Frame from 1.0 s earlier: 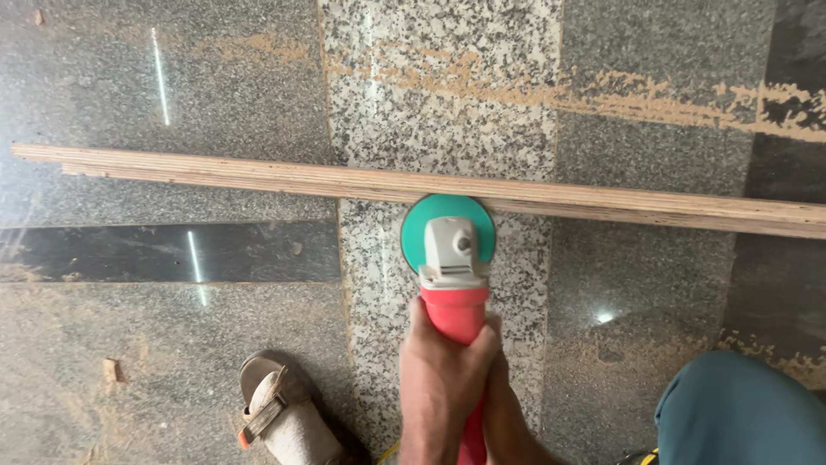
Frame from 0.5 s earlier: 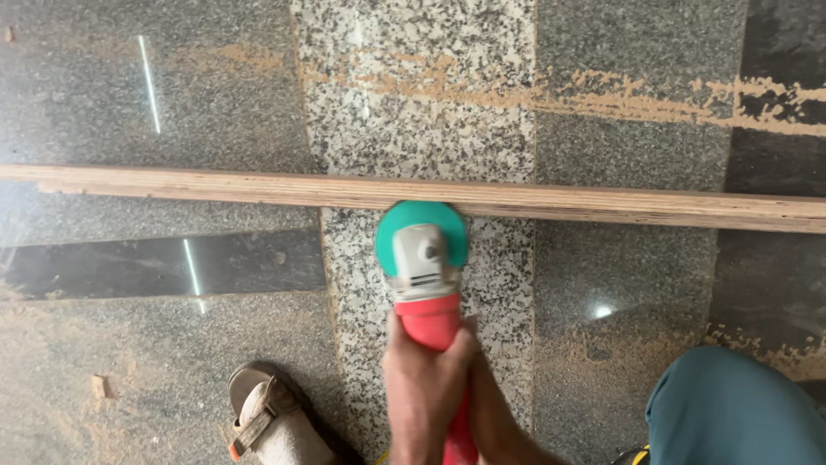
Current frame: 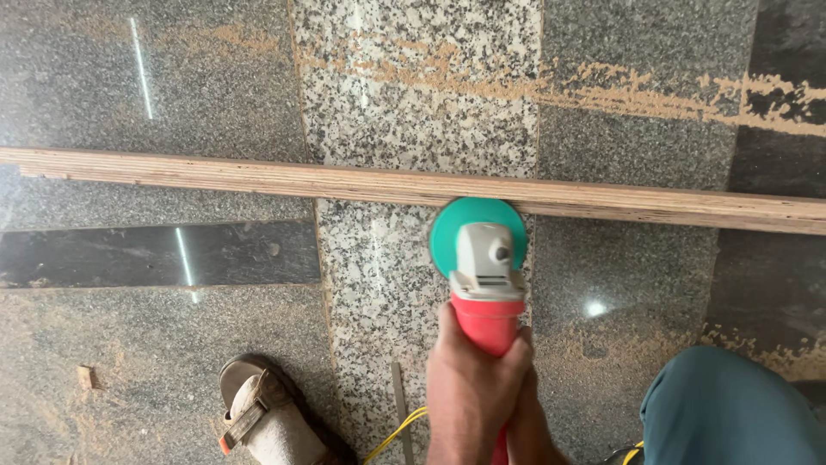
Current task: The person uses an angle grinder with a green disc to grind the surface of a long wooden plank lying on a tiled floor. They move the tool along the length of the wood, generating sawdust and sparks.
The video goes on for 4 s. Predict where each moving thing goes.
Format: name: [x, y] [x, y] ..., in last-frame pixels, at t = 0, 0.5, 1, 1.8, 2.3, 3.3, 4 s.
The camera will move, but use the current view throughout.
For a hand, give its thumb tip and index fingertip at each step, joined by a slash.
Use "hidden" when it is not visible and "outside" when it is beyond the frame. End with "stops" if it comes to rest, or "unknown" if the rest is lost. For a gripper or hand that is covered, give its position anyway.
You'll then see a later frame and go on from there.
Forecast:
red angle grinder with green disc: [487, 320] [412, 313] [528, 321] [545, 322] [505, 321] [372, 297] [217, 313]
left hand: [524, 334]/[470, 309] [455, 313]/[414, 300] [560, 337]/[503, 312] [581, 341]/[523, 313] [553, 330]/[496, 310] [395, 303]/[359, 298] [248, 307]/[238, 303]
right hand: [529, 347]/[477, 336] [460, 332]/[407, 336] [559, 343]/[504, 332] [572, 335]/[520, 323] [549, 341]/[493, 334] [421, 319]/[380, 330] [446, 291]/[519, 221]

